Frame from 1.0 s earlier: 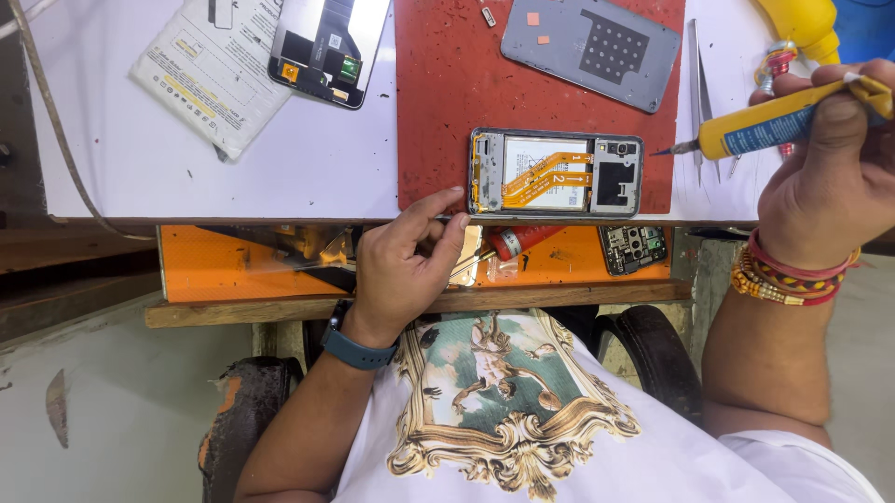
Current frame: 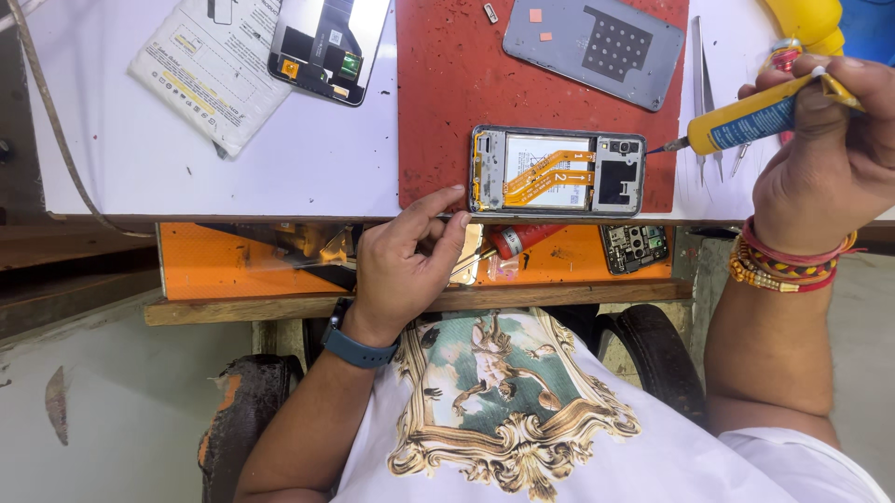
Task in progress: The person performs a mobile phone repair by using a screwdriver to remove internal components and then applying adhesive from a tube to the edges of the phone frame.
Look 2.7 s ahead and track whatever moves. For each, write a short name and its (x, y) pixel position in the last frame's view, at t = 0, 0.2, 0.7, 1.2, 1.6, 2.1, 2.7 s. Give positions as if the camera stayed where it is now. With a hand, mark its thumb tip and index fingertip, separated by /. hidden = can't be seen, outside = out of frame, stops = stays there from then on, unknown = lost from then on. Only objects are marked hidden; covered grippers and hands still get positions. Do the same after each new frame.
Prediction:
yellow and blue adhesive tube: (758, 116) (756, 114) (751, 109) (747, 135) (746, 145) (757, 159) (752, 171)
right hand: (819, 95)/(826, 84) (817, 88)/(827, 81) (810, 86)/(823, 74) (803, 110)/(816, 108) (791, 117)/(810, 104) (822, 121)/(814, 120) outside/(801, 147)

